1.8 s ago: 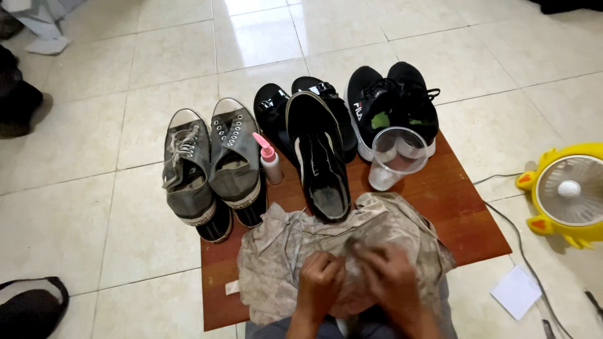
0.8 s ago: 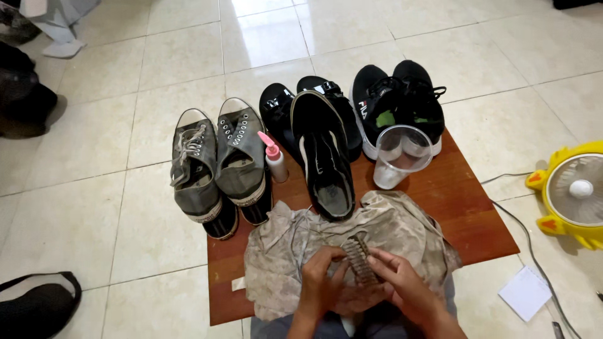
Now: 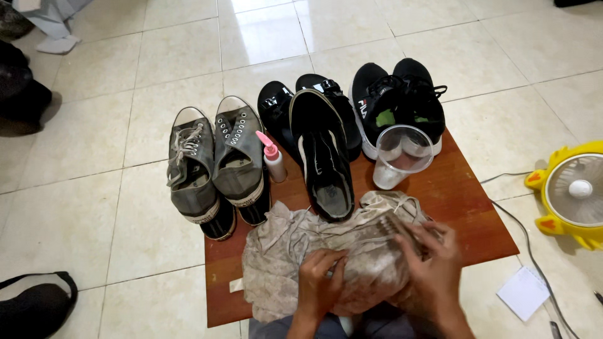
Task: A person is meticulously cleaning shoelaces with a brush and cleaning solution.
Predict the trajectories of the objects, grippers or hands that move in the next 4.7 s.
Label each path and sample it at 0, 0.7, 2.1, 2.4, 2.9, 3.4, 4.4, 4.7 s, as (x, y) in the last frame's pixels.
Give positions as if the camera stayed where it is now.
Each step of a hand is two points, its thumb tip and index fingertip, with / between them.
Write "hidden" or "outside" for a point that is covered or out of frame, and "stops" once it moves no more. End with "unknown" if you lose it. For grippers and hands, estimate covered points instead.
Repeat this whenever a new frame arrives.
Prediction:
small wooden scrub brush: (399, 232) (361, 253) (359, 246) (402, 227) (393, 234) (357, 251) (410, 214) (412, 232)
grey-white shoelace: (369, 235) (387, 223) (388, 219) (377, 223) (371, 228) (380, 225) (374, 232) (375, 235)
right hand: (396, 240)/(403, 223) (374, 266)/(364, 249) (370, 257)/(369, 243) (396, 238)/(398, 223) (390, 248)/(392, 232) (367, 261)/(355, 247) (415, 229)/(417, 215) (421, 235)/(422, 227)

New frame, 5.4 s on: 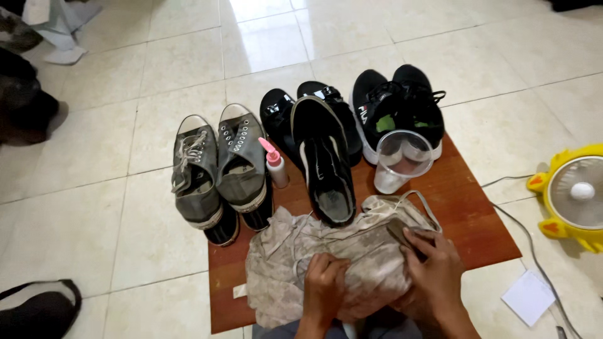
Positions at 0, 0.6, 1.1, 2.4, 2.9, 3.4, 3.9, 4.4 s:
small wooden scrub brush: (401, 235) (387, 238) (384, 239) (360, 260) (411, 223) (363, 250) (360, 261) (377, 243)
grey-white shoelace: (377, 234) (392, 215) (397, 212) (389, 225) (384, 230) (393, 223) (395, 225) (401, 216)
left hand: (342, 264)/(348, 263) (343, 262)/(348, 262) (344, 262)/(348, 263) (349, 265)/(345, 260) (340, 262)/(345, 260) (339, 267)/(338, 269) (337, 261)/(334, 269) (335, 262)/(333, 271)
right hand: (403, 251)/(401, 233) (387, 254)/(391, 237) (389, 256)/(390, 241) (371, 268)/(359, 256) (423, 229)/(423, 217) (376, 259)/(373, 242) (378, 269)/(373, 258) (388, 264)/(380, 238)

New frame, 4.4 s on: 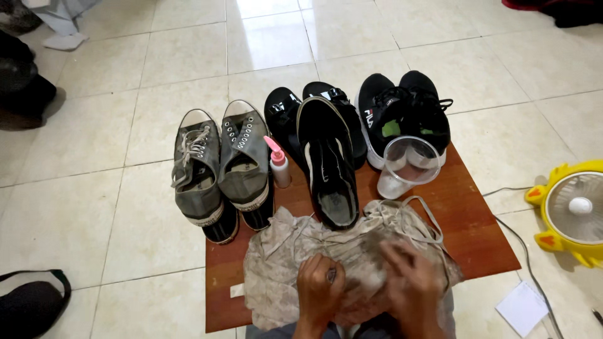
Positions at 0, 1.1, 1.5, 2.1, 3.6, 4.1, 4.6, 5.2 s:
small wooden scrub brush: (379, 248) (364, 255) (359, 258) (415, 241) (407, 234) (398, 242) (356, 267) (391, 241)
grey-white shoelace: (403, 221) (404, 225) (405, 225) (395, 230) (386, 231) (385, 231) (401, 230) (379, 230)
left hand: (335, 264)/(333, 274) (336, 262)/(334, 271) (338, 261)/(336, 270) (348, 269)/(353, 272) (343, 271)/(339, 273) (345, 272)/(341, 274) (344, 271)/(344, 265) (336, 266)/(341, 266)
right hand: (389, 269)/(381, 243) (379, 271)/(364, 254) (378, 270)/(366, 255) (416, 253)/(418, 237) (409, 256)/(404, 241) (398, 257)/(399, 241) (371, 271)/(357, 254) (402, 251)/(401, 237)

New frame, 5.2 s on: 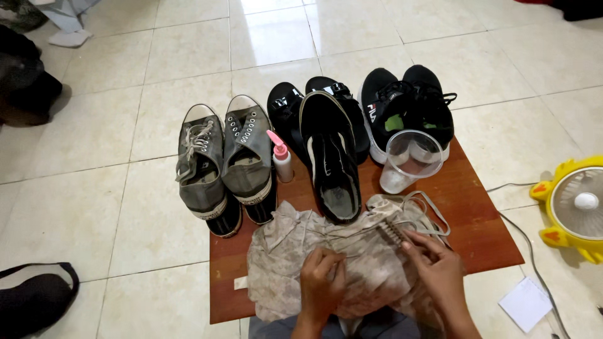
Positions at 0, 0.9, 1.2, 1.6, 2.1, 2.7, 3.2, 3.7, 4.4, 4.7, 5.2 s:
small wooden scrub brush: (394, 235) (358, 257) (419, 226) (405, 232) (399, 234) (369, 257) (400, 224) (407, 235) (363, 254) (397, 234) (406, 232)
grey-white shoelace: (382, 224) (403, 219) (394, 223) (389, 226) (416, 218) (415, 223) (382, 241) (421, 217) (414, 221) (424, 218) (426, 215)
left hand: (339, 260)/(343, 260) (337, 269)/(334, 272) (336, 268)/(333, 273) (335, 269)/(334, 273) (335, 267)/(332, 271) (356, 267)/(355, 265) (346, 263)/(348, 260) stops
right hand: (404, 245)/(404, 232) (378, 273)/(364, 256) (419, 245)/(417, 226) (406, 252)/(400, 235) (402, 252)/(399, 235) (383, 264)/(372, 251) (408, 234)/(408, 220) (409, 246)/(411, 228) (377, 267)/(370, 255) (400, 253)/(397, 236) (406, 250)/(405, 234)

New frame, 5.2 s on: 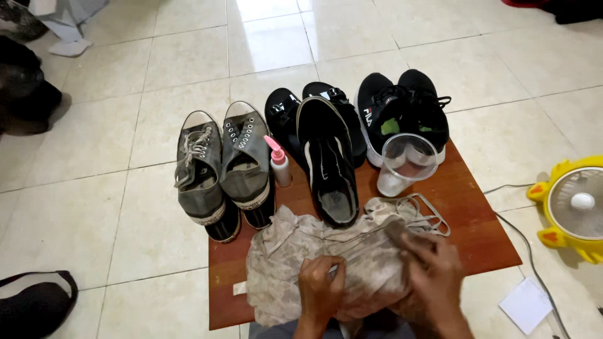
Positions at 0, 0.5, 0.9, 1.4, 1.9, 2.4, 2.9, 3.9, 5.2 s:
small wooden scrub brush: (402, 235) (395, 237) (406, 235) (366, 254) (392, 240) (385, 251) (409, 231) (379, 249) (438, 215)
grey-white shoelace: (422, 218) (422, 219) (422, 219) (419, 224) (420, 223) (416, 224) (418, 216) (423, 219) (341, 263)
left hand: (340, 265)/(343, 267) (339, 264)/(342, 266) (342, 264)/(344, 266) (351, 269)/(353, 258) (342, 266)/(353, 261) (348, 262)/(352, 262) (343, 261)/(346, 265) (339, 260)/(342, 261) (313, 256)/(320, 263)
right hand: (404, 254)/(402, 237) (399, 258)/(395, 241) (407, 250)/(408, 234) (380, 260)/(372, 242) (401, 250)/(401, 233) (389, 265)/(390, 242) (410, 251)/(407, 232) (381, 264)/(374, 249) (438, 225)/(443, 210)

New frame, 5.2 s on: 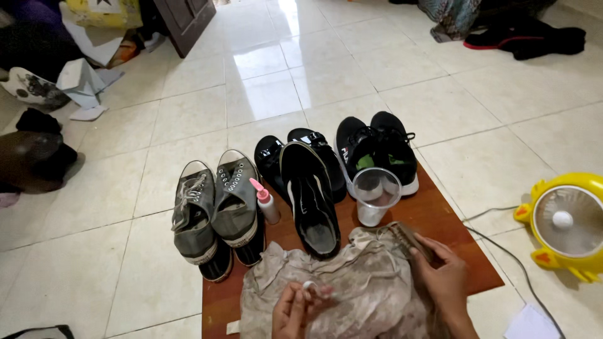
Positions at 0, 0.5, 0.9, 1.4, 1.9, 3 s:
small wooden scrub brush: (408, 239) (395, 239) (355, 238) (341, 235) (341, 231) hidden
grey-white shoelace: (325, 294) (360, 294) (357, 306) (393, 250) (364, 260) (394, 254)
black sneaker with white stripe: (309, 199) (309, 199) (309, 199) (309, 199) (309, 199) (339, 283)
left hand: (298, 289)/(305, 295) (318, 277)/(324, 283) (326, 284)/(331, 291) (323, 285)/(329, 295) (325, 240)/(316, 241) (317, 309)/(323, 295)
right hand: (413, 250)/(417, 235) (393, 250)/(397, 234) (354, 248)/(360, 237) (345, 237)/(343, 227) (371, 272)/(358, 273) (384, 285)/(377, 278)

